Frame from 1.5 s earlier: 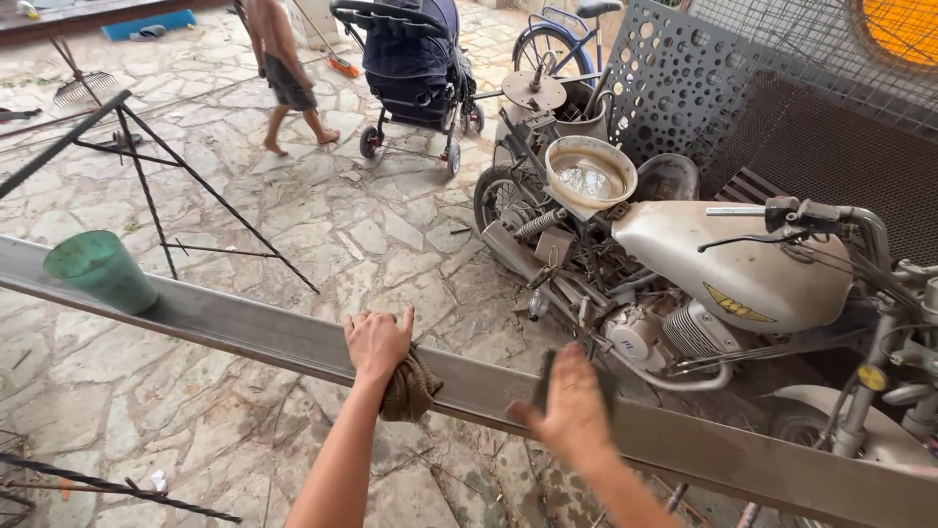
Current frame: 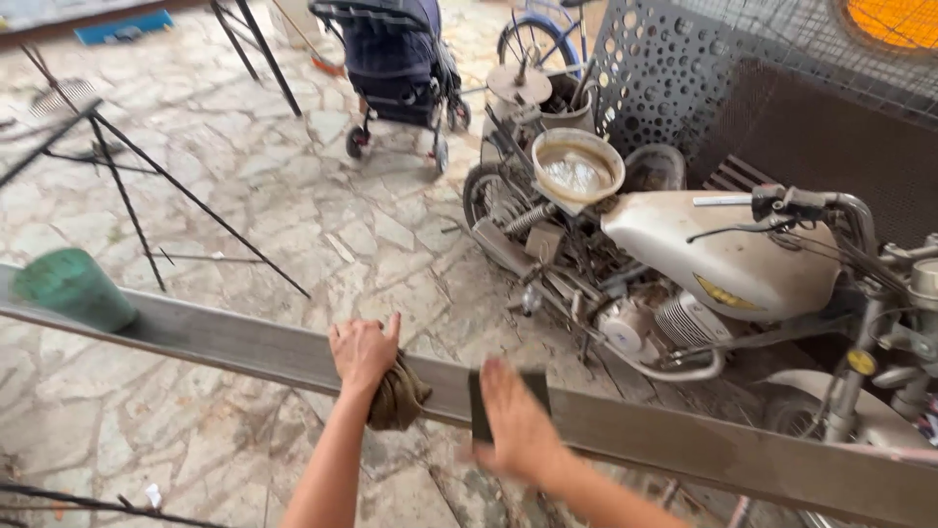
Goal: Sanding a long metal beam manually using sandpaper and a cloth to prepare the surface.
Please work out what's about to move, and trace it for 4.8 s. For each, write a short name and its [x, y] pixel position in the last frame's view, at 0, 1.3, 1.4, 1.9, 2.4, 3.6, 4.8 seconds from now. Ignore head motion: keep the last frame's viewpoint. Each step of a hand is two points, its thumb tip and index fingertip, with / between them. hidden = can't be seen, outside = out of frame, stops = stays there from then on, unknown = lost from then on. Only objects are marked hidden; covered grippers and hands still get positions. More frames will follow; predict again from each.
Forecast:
dark sandpaper sheet: [507, 405] [597, 411] [575, 403] [544, 450] [620, 445] [562, 400] [518, 410]
left hand: [399, 313]/[379, 339] [400, 314]/[382, 332] [401, 315]/[382, 332] [402, 314]/[385, 327] [403, 314]/[386, 326] [406, 315]/[393, 328] [408, 329]/[400, 323]
right hand: [456, 452]/[490, 364] [527, 437]/[570, 372] [511, 433]/[556, 365] [488, 478]/[533, 393] [553, 468]/[596, 397] [480, 408]/[544, 356] [466, 424]/[519, 373]

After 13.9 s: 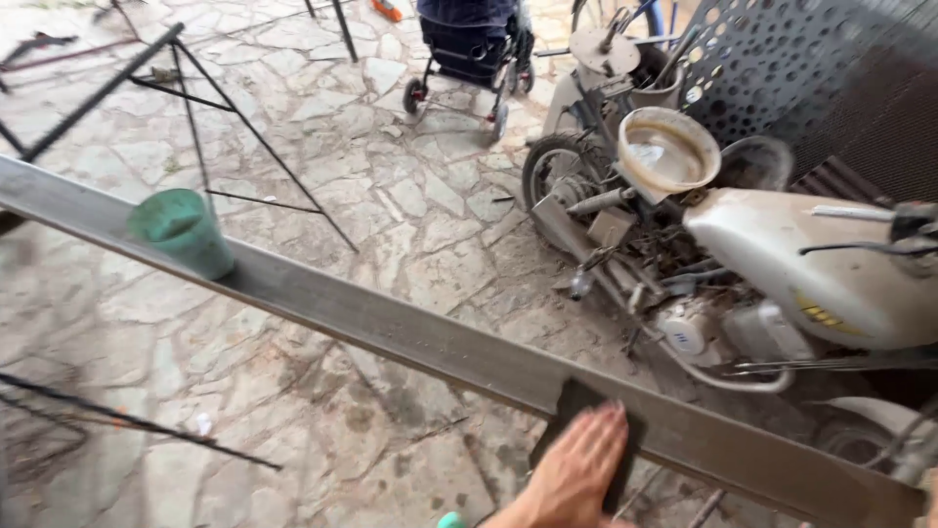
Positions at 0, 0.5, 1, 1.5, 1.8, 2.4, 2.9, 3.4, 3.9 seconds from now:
dark sandpaper sheet: [588, 440] [598, 410] [527, 374] [518, 357] [652, 439] [615, 394] [774, 473] [701, 494] [617, 436]
left hand: [620, 505]/[605, 408] [638, 497]/[607, 389] [598, 444]/[557, 348] [621, 420]/[561, 333] [731, 517]/[664, 398] [713, 449]/[650, 363] outside/[790, 435] outside/[708, 442] [688, 485]/[635, 399]

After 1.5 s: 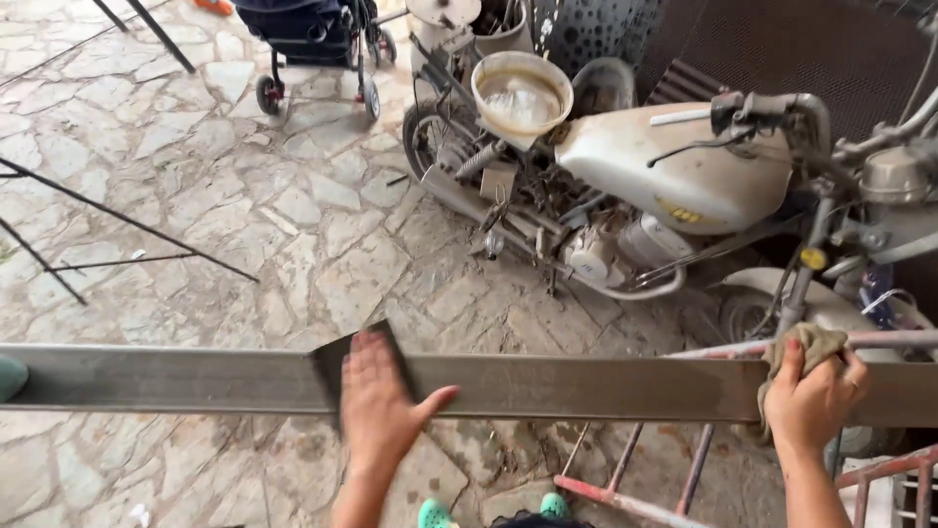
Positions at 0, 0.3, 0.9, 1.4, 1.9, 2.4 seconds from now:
dark sandpaper sheet: [362, 375] [506, 412] [459, 382] [612, 407] [556, 449] [473, 421]
left hand: [481, 400]/[403, 335] [586, 460]/[511, 367] [562, 401]/[490, 338] [689, 465]/[614, 369] [628, 497]/[558, 395] [545, 445]/[486, 377]
right hand: [797, 346]/[817, 351] [802, 355]/[823, 353] [804, 358]/[820, 352] [803, 362]/[814, 358] [800, 365]/[811, 358] [801, 356]/[813, 361]

